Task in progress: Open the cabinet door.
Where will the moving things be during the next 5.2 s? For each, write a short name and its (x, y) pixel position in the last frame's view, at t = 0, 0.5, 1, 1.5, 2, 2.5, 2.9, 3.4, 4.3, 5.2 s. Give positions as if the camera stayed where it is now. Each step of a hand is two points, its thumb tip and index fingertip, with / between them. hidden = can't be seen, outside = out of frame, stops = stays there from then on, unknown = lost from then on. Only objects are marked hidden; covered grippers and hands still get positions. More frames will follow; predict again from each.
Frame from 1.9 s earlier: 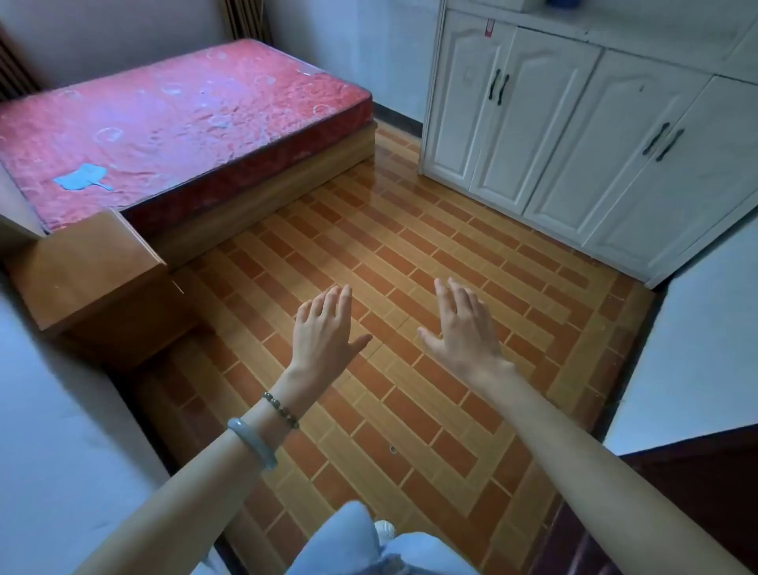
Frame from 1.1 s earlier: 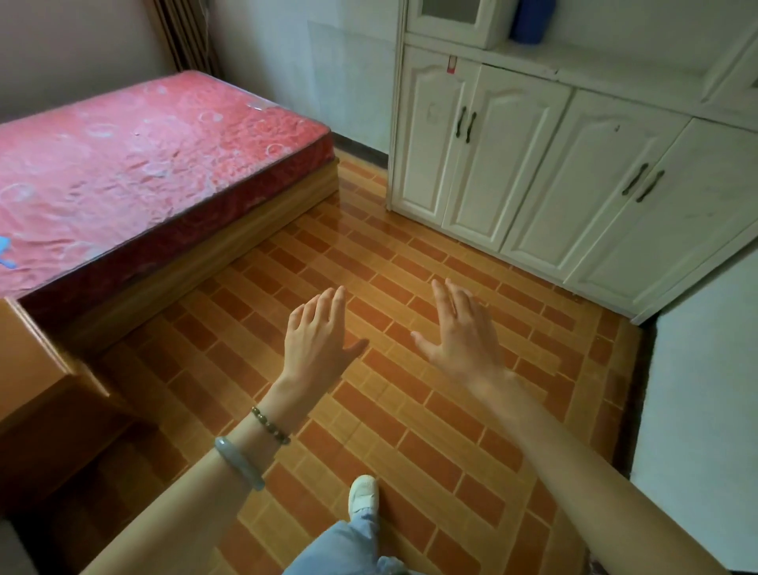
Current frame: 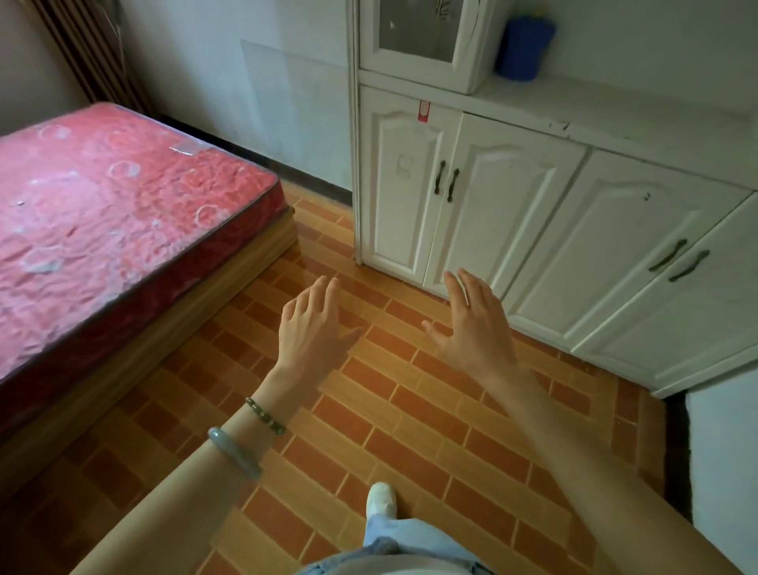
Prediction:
white glass-paned cabinet door: (420, 38) (420, 38) (420, 38) (420, 38) (420, 38) (420, 38) (420, 38) (420, 38) outside outside
left hand: (363, 328)/(333, 276) (388, 232)/(367, 195) (405, 139)/(393, 108) (415, 116)/(407, 89) (432, 101)/(424, 74) outside outside outside outside outside
right hand: (424, 322)/(450, 274) (433, 231)/(452, 198) (433, 146)/(454, 121) (437, 120)/(457, 99) (450, 109)/(470, 84) outside outside outside outside outside

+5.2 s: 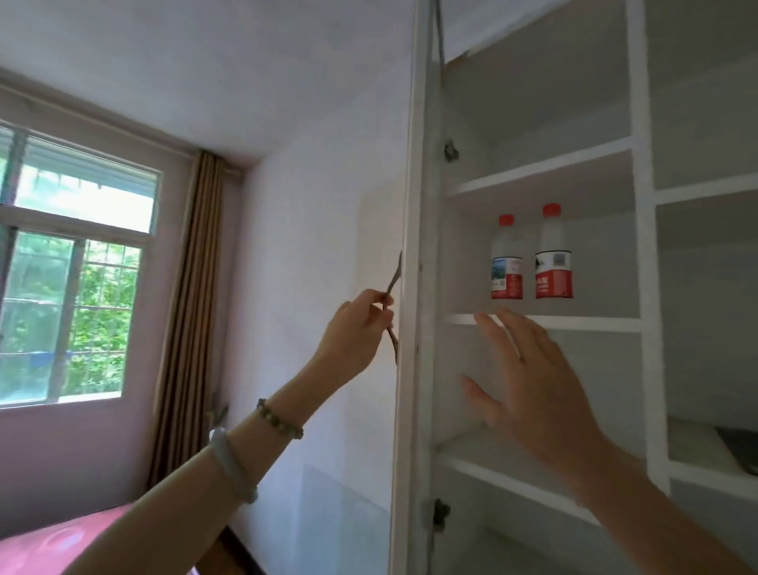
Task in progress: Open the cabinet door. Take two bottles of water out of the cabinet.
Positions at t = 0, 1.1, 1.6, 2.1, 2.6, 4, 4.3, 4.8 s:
white glass-paned cabinet door: (413, 290) (367, 313) (394, 328) stops
red-capped water bottle with landscape label: (507, 264) (507, 264) (507, 264) (507, 264) (506, 268) (510, 252) (480, 288) (373, 377)
red-capped water bottle with green mountain logo: (553, 260) (553, 260) (553, 260) (553, 260) (553, 260) (570, 239) (553, 284) (445, 368)
left hand: (385, 309)/(395, 304) (288, 310)/(292, 313) (414, 349)/(397, 311) (515, 346)/(494, 318) (519, 289)/(498, 274) (527, 272)/(505, 264) (505, 312)/(476, 301) (402, 421)/(371, 395)
right hand: (457, 369)/(483, 321) (363, 377)/(383, 330) (437, 365)/(454, 311) (548, 360)/(570, 313) (544, 300)/(564, 266) (544, 266)/(570, 252) (530, 317)/(548, 298) (425, 423)/(441, 378)

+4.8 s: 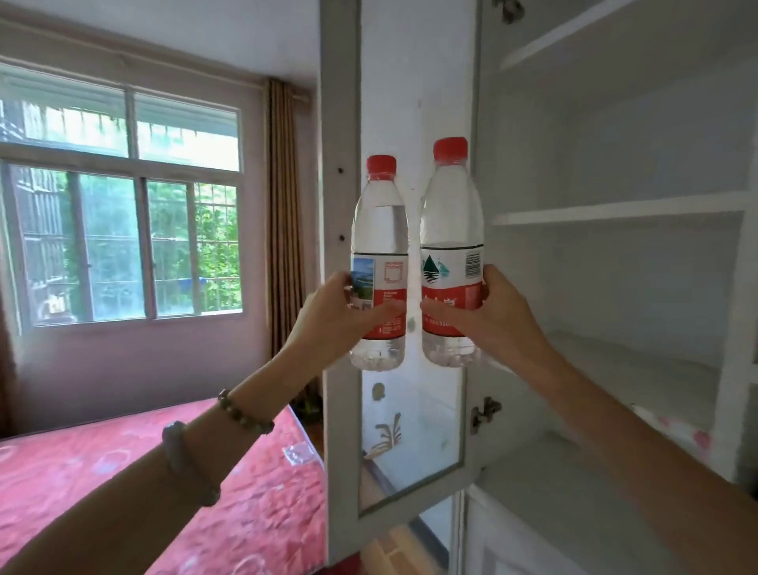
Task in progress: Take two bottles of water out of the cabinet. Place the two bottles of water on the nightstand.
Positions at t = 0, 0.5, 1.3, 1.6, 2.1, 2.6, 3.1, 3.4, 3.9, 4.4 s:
red-capped water bottle with landscape label: (379, 264) (38, 290) outside outside hidden hidden hidden hidden hidden hidden
red-capped water bottle with green mountain logo: (451, 254) (162, 286) outside outside outside hidden hidden hidden hidden hidden
left hand: (402, 302)/(378, 281) (81, 340)/(52, 318) outside outside unknown
right hand: (422, 303)/(451, 266) (121, 350)/(171, 302) outside outside outside unknown

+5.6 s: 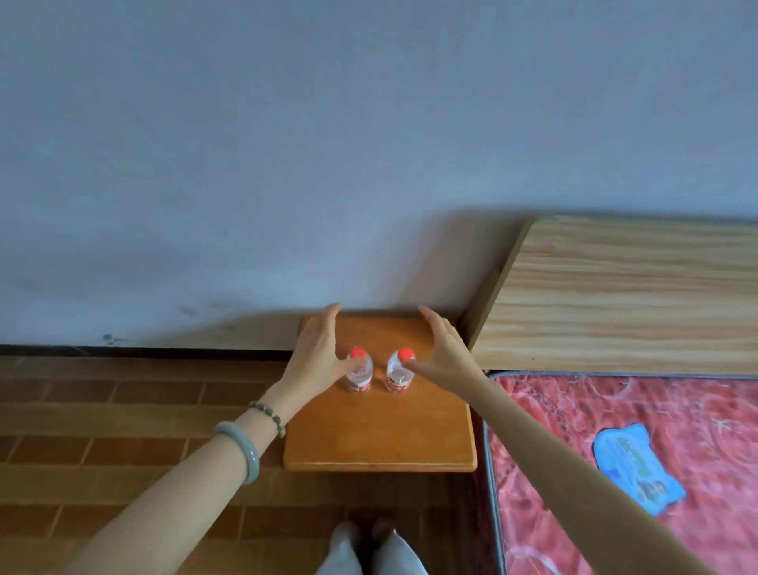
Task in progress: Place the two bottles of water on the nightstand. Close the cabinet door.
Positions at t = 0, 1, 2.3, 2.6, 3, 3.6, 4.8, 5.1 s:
left hand: (368, 357)/(339, 300) outside unknown
right hand: (403, 361)/(420, 306) outside unknown

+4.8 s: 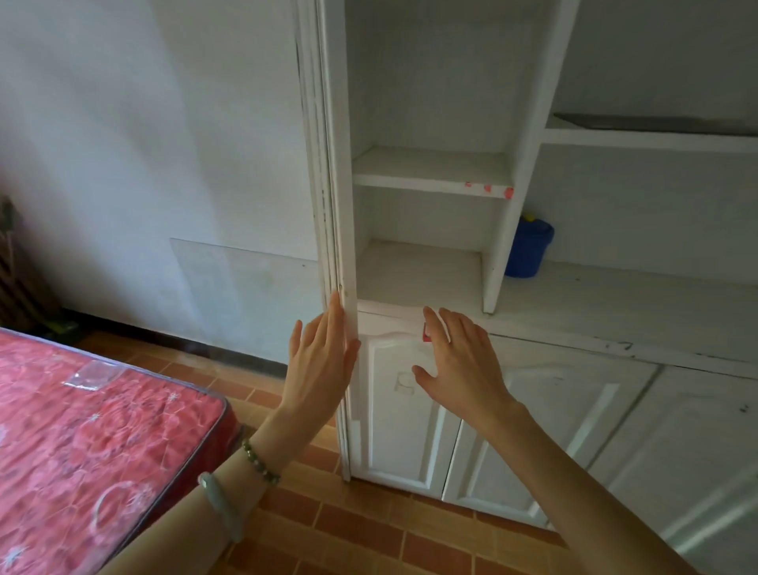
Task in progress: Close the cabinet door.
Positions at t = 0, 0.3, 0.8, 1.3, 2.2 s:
white glass-paned cabinet door: (336, 160) (386, 174) (418, 153) (426, 152) (422, 157)
left hand: (360, 341)/(337, 293) (431, 338)/(410, 287) (488, 299)/(481, 251) (496, 277)/(494, 232) (492, 269)/(494, 226)
right hand: (415, 377)/(431, 318) (476, 367)/(492, 311) (521, 328)/(541, 286) (520, 291)/(541, 255) (519, 283)/(531, 246)

